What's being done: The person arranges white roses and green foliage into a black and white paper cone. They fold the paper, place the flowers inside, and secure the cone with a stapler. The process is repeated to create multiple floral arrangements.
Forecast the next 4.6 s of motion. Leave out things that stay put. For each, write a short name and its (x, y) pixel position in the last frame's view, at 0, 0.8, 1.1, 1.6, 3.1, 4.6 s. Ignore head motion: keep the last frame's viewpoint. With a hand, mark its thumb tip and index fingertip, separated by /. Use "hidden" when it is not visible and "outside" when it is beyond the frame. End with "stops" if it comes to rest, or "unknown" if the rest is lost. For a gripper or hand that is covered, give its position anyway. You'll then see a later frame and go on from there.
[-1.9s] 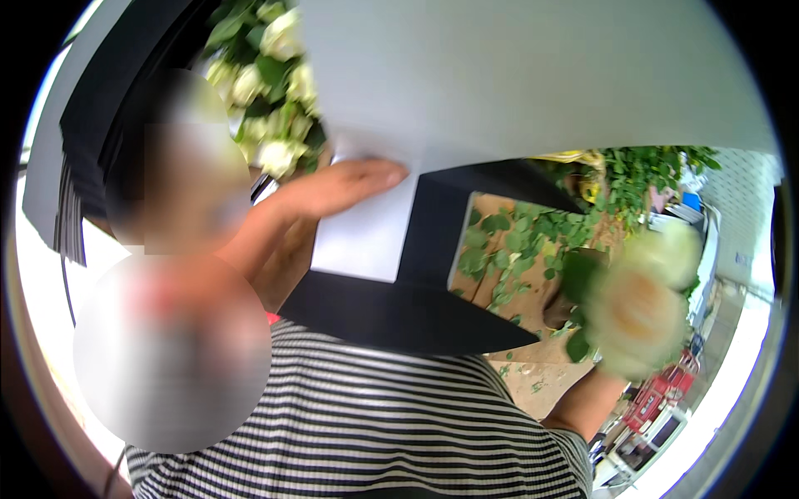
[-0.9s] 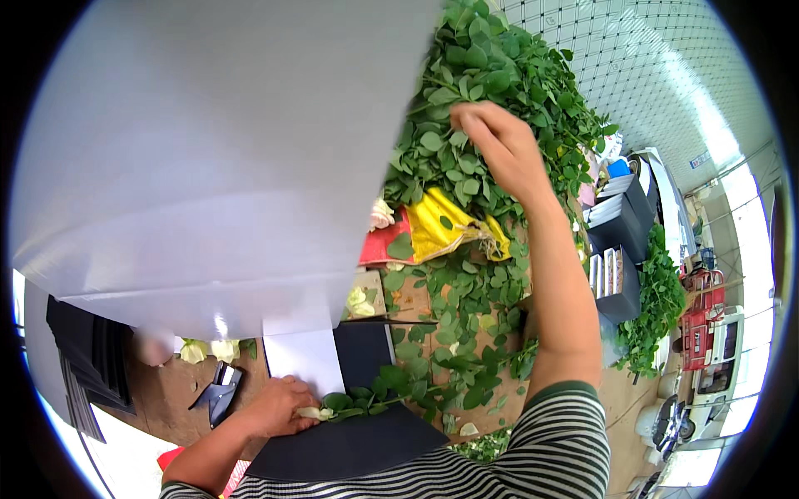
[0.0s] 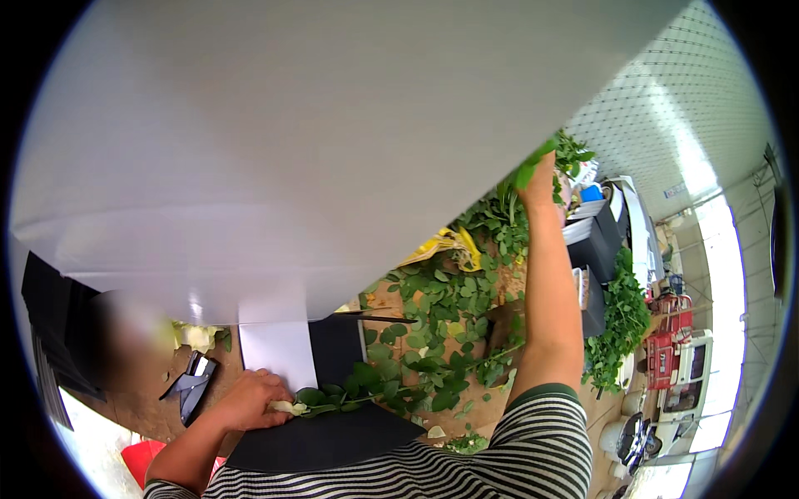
black and white wrapping paper: (287, 237) (321, 295) (317, 303) (308, 309) (304, 253) (312, 305)
white rose with leafy stem: (337, 397) (305, 405) (308, 404) (304, 407) (316, 405) (300, 409)
white rose with leafy stem: (531, 168) (376, 370) (341, 377) (329, 374) (373, 380) hidden
left hand: (289, 419)/(289, 404) (293, 416)/(294, 400) (285, 416)/(293, 399) (280, 417)/(291, 403) (292, 419)/(282, 386) (287, 406)/(281, 358)
right hand: (513, 138)/(516, 108) (433, 365)/(424, 359) (377, 376)/(360, 359) (321, 380)/(317, 375) (461, 110)/(473, 87) (313, 365)/(301, 360)

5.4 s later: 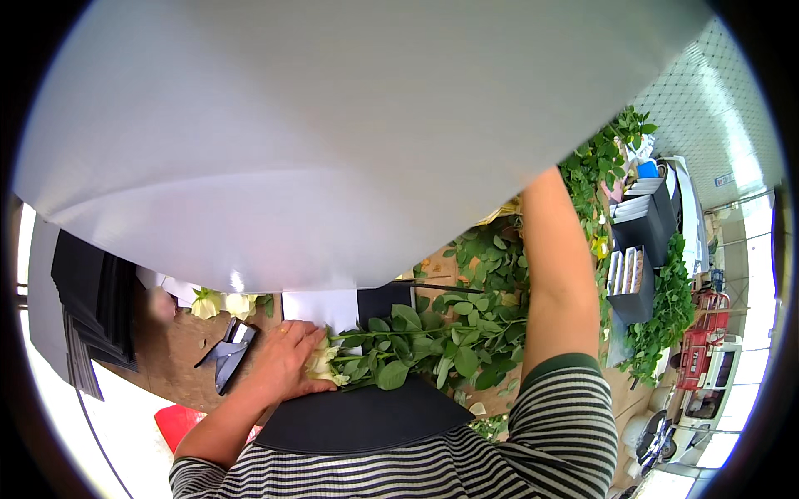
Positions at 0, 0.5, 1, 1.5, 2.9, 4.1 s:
black and white wrapping paper: (331, 218) (314, 197) (400, 229) (386, 243) (376, 252) (380, 246)
white rose with leafy stem: (406, 339) (435, 330) (404, 338) (359, 352) hidden hidden
pair of white roses: hidden (668, 197) (717, 353) (376, 310) (349, 310) (355, 321)
left hand: (330, 386)/(324, 332) (329, 382)/(326, 328) (334, 380)/(327, 329) (339, 382)/(333, 332) (340, 380)/(340, 340) (332, 381)/(329, 339)
right hand: (490, 80)/(481, 60) (663, 195)/(672, 181) (723, 316)/(728, 293) (423, 308)/(405, 290) (359, 307)/(353, 300) unknown

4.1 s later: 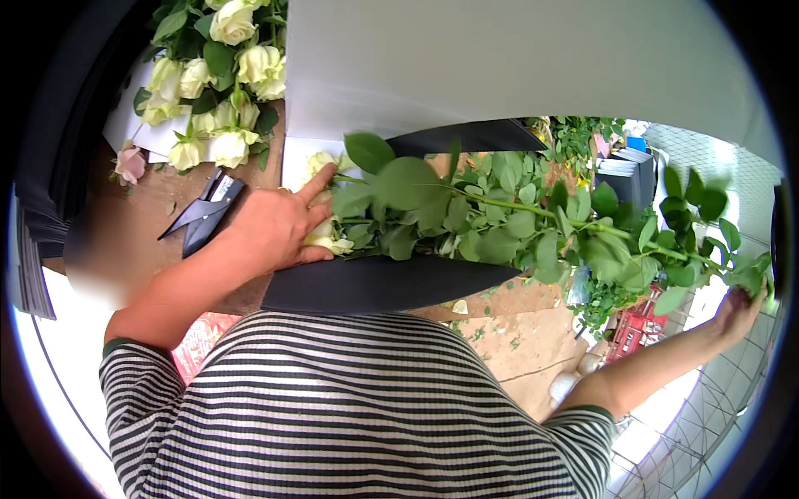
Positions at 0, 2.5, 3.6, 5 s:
black and white wrapping paper: (399, 106) (416, 127) (413, 121) (461, 180)
pair of white roses: (356, 185) (376, 188) hidden hidden
left hand: (320, 256)/(322, 204) (332, 256)/(337, 211) (321, 259)/(332, 214) (363, 232)/(340, 167)

